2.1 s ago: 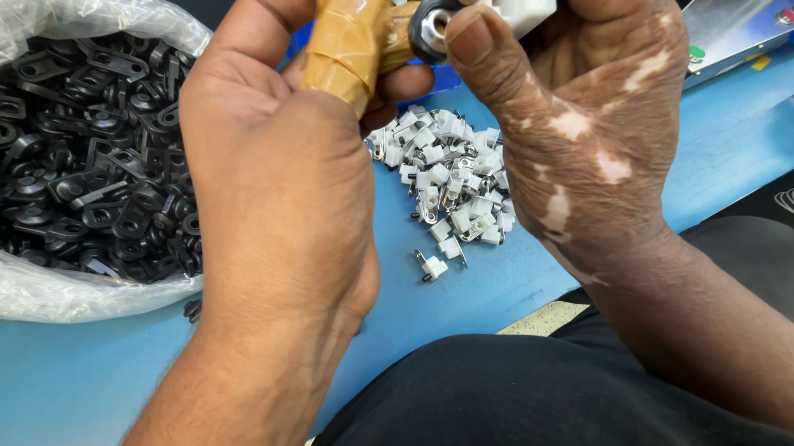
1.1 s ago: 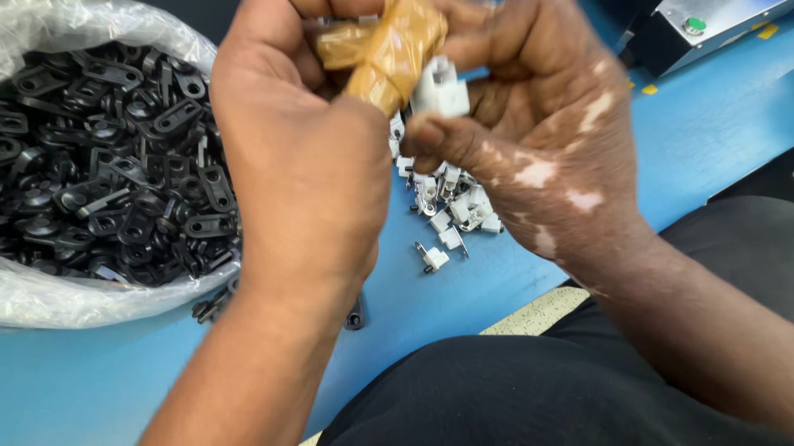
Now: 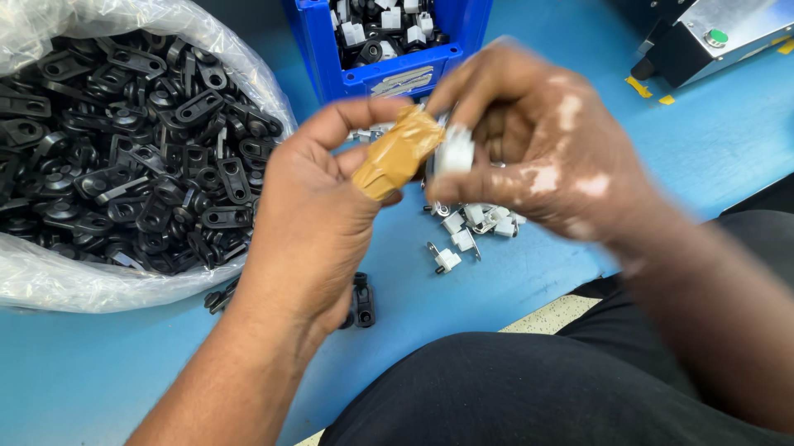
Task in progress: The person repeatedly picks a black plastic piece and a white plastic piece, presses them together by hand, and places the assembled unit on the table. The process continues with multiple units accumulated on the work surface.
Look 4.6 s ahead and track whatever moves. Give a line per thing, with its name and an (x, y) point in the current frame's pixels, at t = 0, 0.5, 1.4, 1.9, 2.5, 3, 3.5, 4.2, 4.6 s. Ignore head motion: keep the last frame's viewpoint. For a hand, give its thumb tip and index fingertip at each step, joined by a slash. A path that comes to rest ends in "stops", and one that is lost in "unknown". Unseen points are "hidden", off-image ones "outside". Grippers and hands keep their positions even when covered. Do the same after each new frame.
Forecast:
pile of white plastic connectors: (471, 213) (471, 213) (471, 213) (471, 213) (461, 155) (446, 187) (434, 185) (444, 180) (430, 181)
bunch of black plastic links: hidden hidden hidden hidden hidden hidden (167, 109) (215, 132) (135, 123)
left hand: (417, 159)/(409, 116) (374, 288)/(370, 249) (359, 255)/(355, 220) (394, 236)/(380, 207) (393, 162)/(370, 111) (357, 148)/(352, 101) (375, 189)/(357, 152) (280, 162)/(246, 123) (201, 113)/(156, 56)
right hand: (405, 178)/(429, 115) (503, 108)/(517, 83) (578, 74)/(567, 71) (564, 62)/(543, 67) (423, 111)/(429, 87) (470, 84)/(463, 90) (462, 121)/(455, 117) (380, 257)/(352, 190) (357, 225)/(318, 175)

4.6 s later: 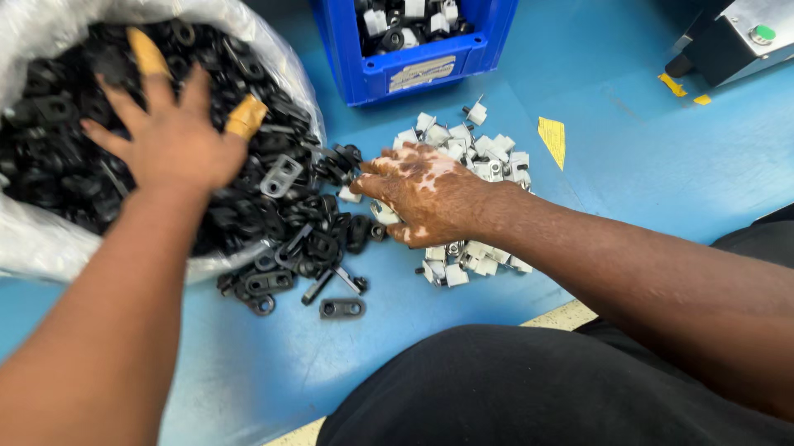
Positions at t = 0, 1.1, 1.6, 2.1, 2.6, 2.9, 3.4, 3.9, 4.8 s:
white plastic connector with metal tab: hidden (399, 183) (428, 162) (463, 138) (415, 134) (432, 140) (466, 151) (446, 167) (458, 159)
black plastic link piece: hidden hidden hidden hidden (304, 174) (285, 184) (300, 165) (425, 204) (435, 172)
pile of white plastic connectors: (462, 198) (465, 215) stops
bunch of black plastic links: (180, 130) (307, 188) (335, 205) (356, 225) stops
left hand: (240, 118)/(200, 64) (328, 186)/(303, 141) (373, 199)/(332, 160) (332, 166)/(334, 126) (311, 196)/(328, 146) (303, 193)/(309, 149) (289, 176)/(293, 138) (403, 195)/(412, 174) (405, 157)/(427, 164)
right hand: (384, 233)/(348, 182) (394, 199)/(389, 182) (411, 200)/(394, 174) (448, 143)/(455, 145) (381, 141)/(399, 142) (399, 148)/(406, 158) (458, 149)/(442, 144) (440, 187)/(439, 159) (459, 166)/(452, 141)

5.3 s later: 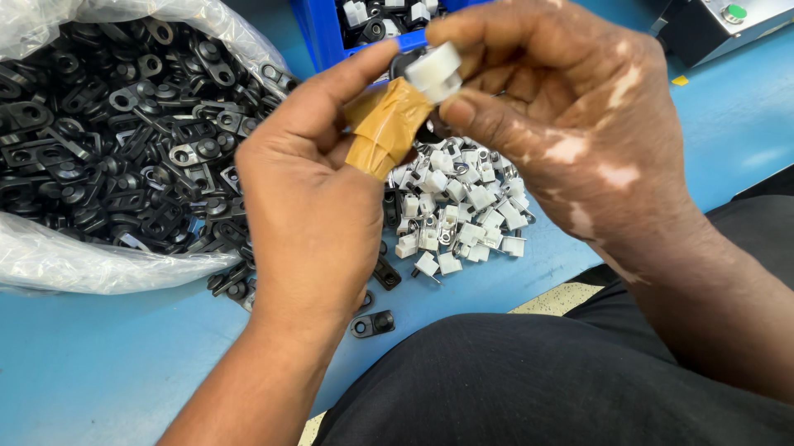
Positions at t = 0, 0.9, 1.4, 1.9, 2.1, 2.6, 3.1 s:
white plastic connector with metal tab: (435, 71) (498, 57) (527, 38) (487, 85) (493, 72) (514, 38) (484, 66)
black plastic link piece: (407, 64) (450, 119) (460, 66) (493, 63) (434, 98) (431, 112) (428, 125)
left hand: (407, 126)/(393, 57) (447, 65)/(436, 29) (418, 83)/(402, 44) (437, 84)/(418, 20) (392, 70)/(400, 37) (416, 52)/(403, 1) (407, 115)/(434, 41)
right hand: (445, 108)/(438, 39) (486, 110)/(519, 43) (488, 87)/(506, 42) (449, 116)/(495, 51) (462, 107)/(491, 17) (470, 83)/(475, 56) (470, 122)/(498, 9)

